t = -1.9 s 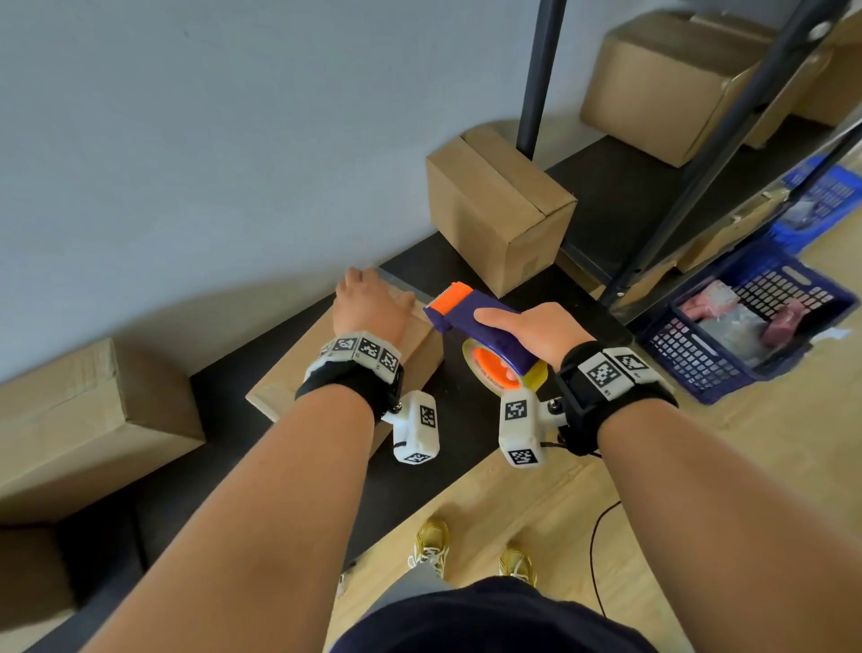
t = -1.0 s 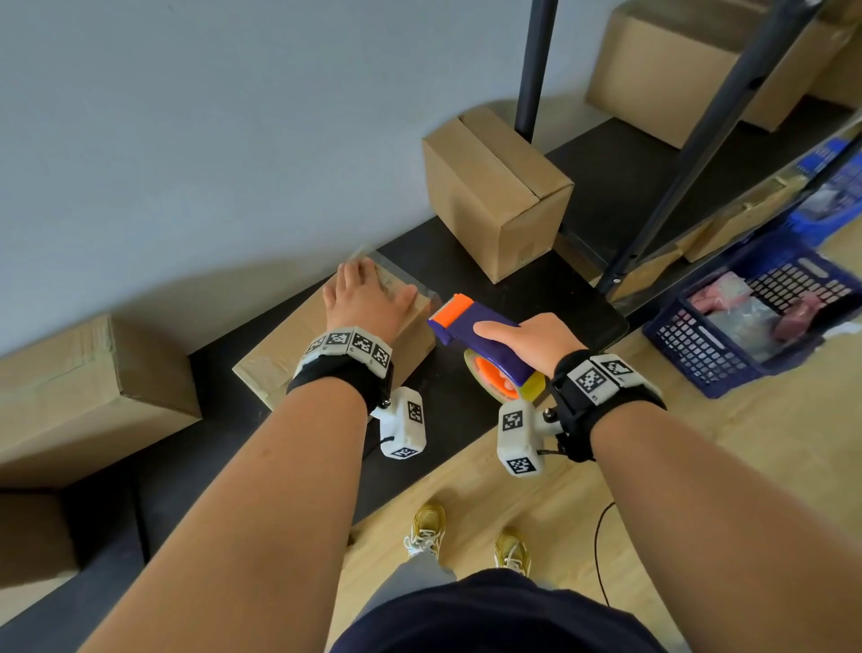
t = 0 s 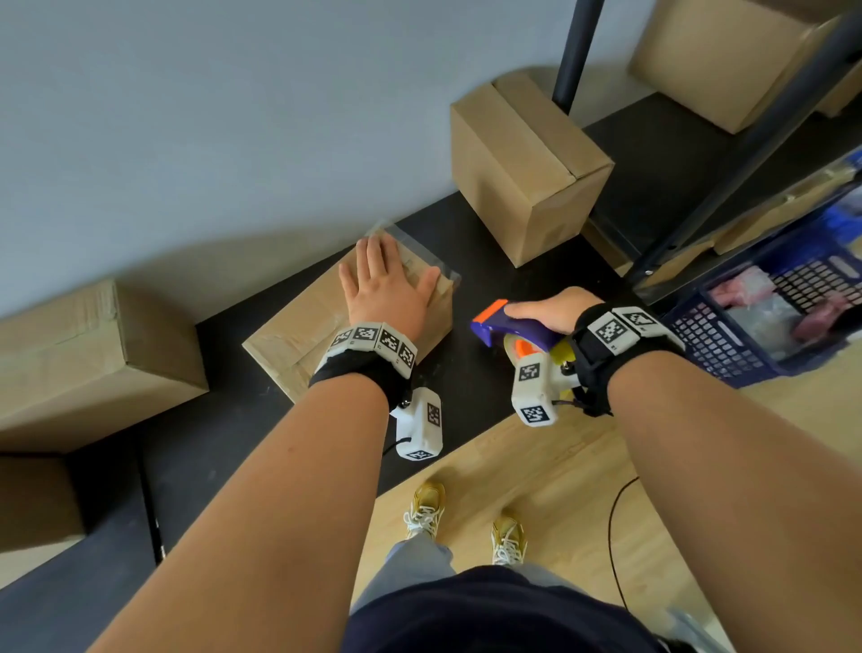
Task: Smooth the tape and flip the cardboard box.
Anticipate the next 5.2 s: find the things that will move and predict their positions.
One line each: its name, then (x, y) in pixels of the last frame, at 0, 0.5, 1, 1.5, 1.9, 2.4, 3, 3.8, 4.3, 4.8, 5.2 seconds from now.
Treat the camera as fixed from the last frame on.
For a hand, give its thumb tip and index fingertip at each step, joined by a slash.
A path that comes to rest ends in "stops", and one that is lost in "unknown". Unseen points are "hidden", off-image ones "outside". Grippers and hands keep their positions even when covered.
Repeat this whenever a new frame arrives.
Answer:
small cardboard box: (350, 326) (352, 327) (366, 322) (406, 345) (416, 355) (420, 356) (425, 359) (431, 360) (423, 363) (354, 348) (292, 378)
purple and orange tape dispenser: (523, 334) (510, 314) (510, 322) stops
left hand: (431, 264)/(384, 232) (431, 265)/(384, 233) (391, 239)/(376, 218) (350, 265)/(349, 256) (335, 281)/(319, 259) (333, 278)/(354, 265) (352, 273)/(361, 270) (388, 272)/(363, 273) (374, 271)/(365, 265) (238, 372)/(215, 368) (136, 494)/(142, 493)
right hand: (505, 311)/(540, 325) (503, 340)/(518, 327) (476, 281)/(474, 295) (427, 274)/(436, 269) (437, 269)/(436, 257) (439, 269)/(421, 260) (422, 259)/(415, 265) (410, 269)/(416, 263) (408, 275)/(417, 271) (387, 322)/(412, 328) (322, 388)/(333, 413)

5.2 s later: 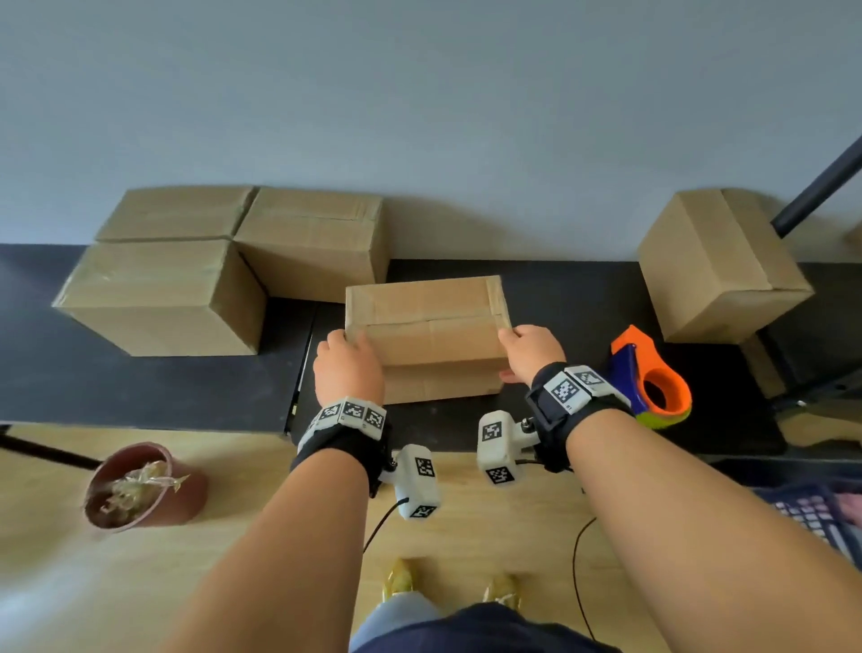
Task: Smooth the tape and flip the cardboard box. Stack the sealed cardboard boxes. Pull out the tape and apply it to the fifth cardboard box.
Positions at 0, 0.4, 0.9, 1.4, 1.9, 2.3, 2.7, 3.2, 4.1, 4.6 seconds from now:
small cardboard box: (428, 337) (349, 311) (328, 305) (288, 317) stops
purple and orange tape dispenser: (649, 378) (649, 378) (649, 378) (649, 378) (649, 378) (649, 378) (649, 378) (649, 378) (649, 378) (637, 366)
small cardboard box: (722, 265) (722, 265) (722, 265) (722, 265) (722, 265) (707, 273) (702, 285) (681, 256) (523, 307) (531, 290)
left hand: (356, 329)/(346, 335) (230, 322)/(223, 306) (246, 296)/(259, 273) (459, 257)/(470, 235) (647, 254)/(648, 233) (685, 223)/(681, 207) (697, 211)/(687, 193) (672, 204)/(649, 190) (495, 284)/(474, 258) (580, 286)/(552, 253)
right hand: (504, 332)/(498, 355) (390, 325)/(387, 341) (390, 319)/(392, 304) (582, 309)/(579, 310) (750, 283)/(743, 302) (768, 265)/(778, 301) (768, 296)/(773, 321) (780, 254)/(782, 266) (590, 302)/(599, 307) (640, 334)/(636, 342)

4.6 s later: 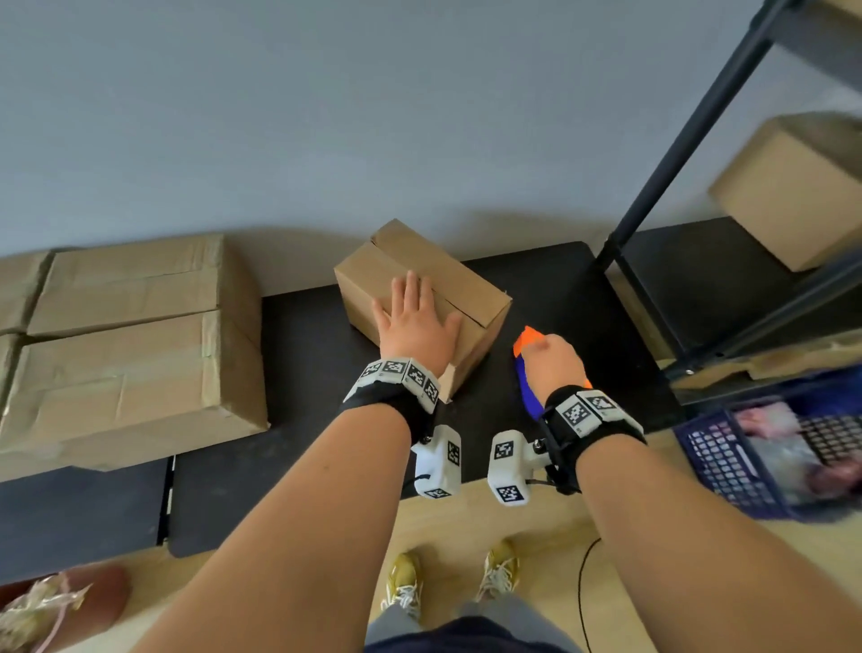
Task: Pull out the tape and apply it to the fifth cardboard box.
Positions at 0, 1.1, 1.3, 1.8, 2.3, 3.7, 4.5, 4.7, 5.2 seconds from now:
purple and orange tape dispenser: (536, 369) (578, 309) (569, 271) (519, 269) (480, 257) (470, 301) (463, 299) (464, 298) (521, 337)
small cardboard box: (422, 304) (427, 320) (447, 342) (447, 342) (447, 342) (429, 328) (427, 328) (425, 328) (431, 321)
left hand: (456, 308)/(423, 274) (470, 305)/(458, 296) (479, 261)/(478, 276) (458, 213)/(465, 241) (415, 226)/(414, 237) (371, 254)/(365, 272) (391, 262)/(395, 266) (388, 267)/(396, 253) (397, 272)/(397, 251)
right hand: (527, 344)/(528, 350) (597, 281)/(588, 308) (602, 232)/(595, 267) (534, 218)/(538, 266) (477, 217)/(493, 252) (451, 265)/(482, 284) (449, 263)/(477, 280) (450, 263)/(477, 278) (512, 308)/(542, 318)

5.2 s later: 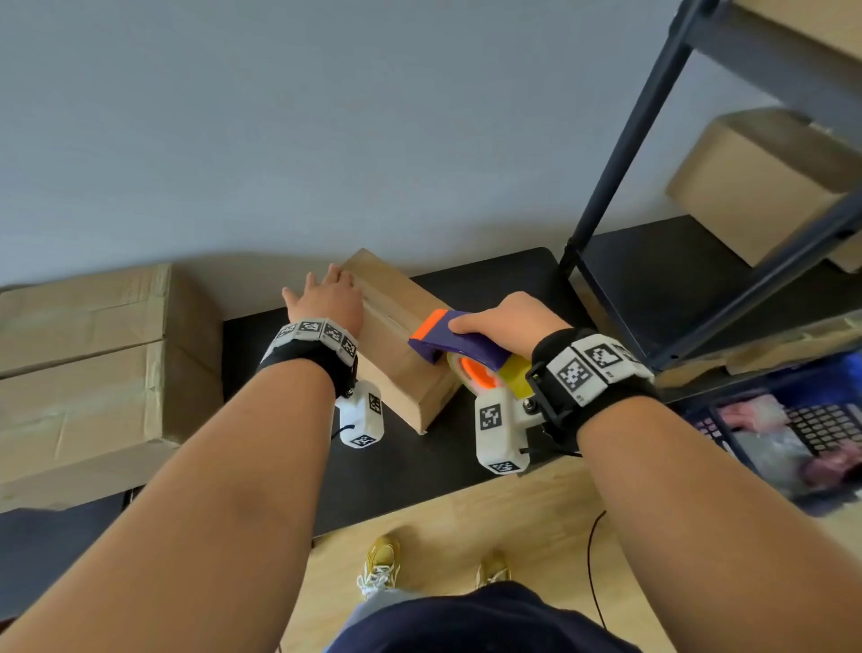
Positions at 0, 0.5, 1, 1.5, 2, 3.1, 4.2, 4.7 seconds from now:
purple and orange tape dispenser: (469, 351) (471, 363) (512, 401) (512, 415) (506, 410) (512, 429) (534, 402) (531, 333)
left hand: (345, 291)/(347, 270) (390, 319)/(376, 292) (392, 319)/(375, 293) (405, 321)/(376, 292) (425, 330)/(417, 322) (445, 349)/(424, 310) (461, 328)/(408, 307) (434, 359)/(430, 303)
right hand: (451, 324)/(482, 332) (453, 329)/(487, 344) (501, 372)/(523, 393) (505, 394)/(522, 418) (497, 387)/(519, 406) (497, 402)/(528, 420) (526, 373)/(554, 388) (528, 297)/(545, 314)

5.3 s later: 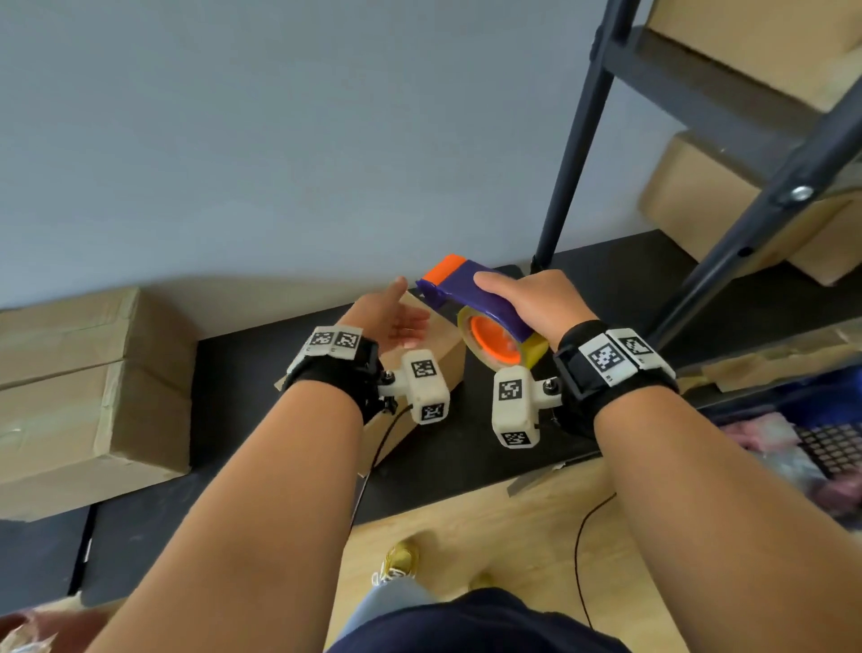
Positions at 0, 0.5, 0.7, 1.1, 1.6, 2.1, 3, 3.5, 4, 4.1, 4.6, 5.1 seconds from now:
purple and orange tape dispenser: (483, 311) (473, 313) (470, 315) (496, 339) (490, 342) (487, 344) (529, 385) (514, 372) (515, 360) (516, 360) (517, 364) (522, 379)
small cardboard box: (391, 377) (391, 377) (391, 377) (391, 377) (389, 372) (386, 365) (378, 369) stops
left hand: (406, 280)/(427, 320) (415, 292)/(419, 292) (415, 282)/(400, 282) (388, 259)/(386, 276) (391, 281)/(389, 292) (392, 278)/(391, 283) (434, 314)/(420, 305) (446, 321)/(424, 293) stops
right hand: (478, 274)/(494, 309) (470, 282)/(489, 317) (468, 285)/(488, 319) (490, 308)/(512, 338) (483, 315)/(507, 342) (481, 314)/(504, 343) (521, 357)/(541, 385) (501, 345)/(526, 370) (505, 328)/(520, 346) (504, 328)/(528, 342) (499, 339)/(529, 359) (516, 354)/(533, 373)

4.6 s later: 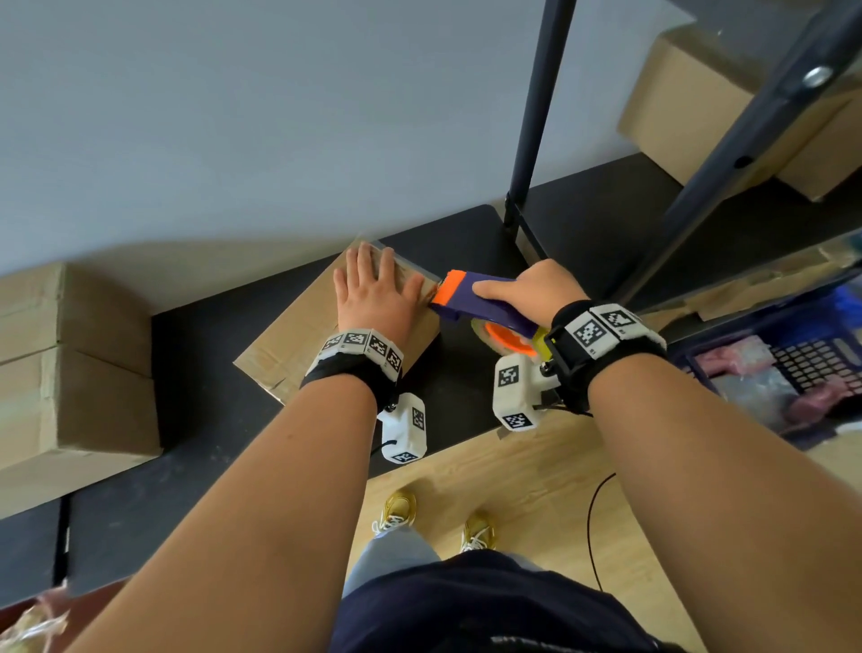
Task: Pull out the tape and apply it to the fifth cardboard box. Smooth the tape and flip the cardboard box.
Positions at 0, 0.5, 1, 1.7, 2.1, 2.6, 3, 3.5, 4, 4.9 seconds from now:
purple and orange tape dispenser: (493, 312) (500, 327) (491, 328) (458, 347) (458, 347) (458, 347) (458, 347) (458, 347) (458, 347) (480, 329)
small cardboard box: (338, 331) (339, 327) (338, 320) (359, 333) (360, 349) (362, 351) (363, 344) (354, 309) (342, 296) (345, 313)
left hand: (413, 272)/(386, 245) (413, 272)/(385, 245) (400, 269)/(386, 245) (360, 252)/(381, 250) (360, 261)/(370, 261) (354, 261)/(354, 259) (315, 267)/(307, 275) (271, 286)/(271, 274) (362, 278)/(346, 242) (378, 275)/(364, 240)
right hand: (473, 286)/(507, 306) (493, 301)/(512, 320) (472, 356)/(490, 342) (420, 280)/(426, 277) (421, 273)/(420, 267) (419, 270)/(412, 269) (419, 282)/(437, 263) (409, 290)/(465, 267) (414, 278)/(428, 261) (481, 312)/(493, 308)

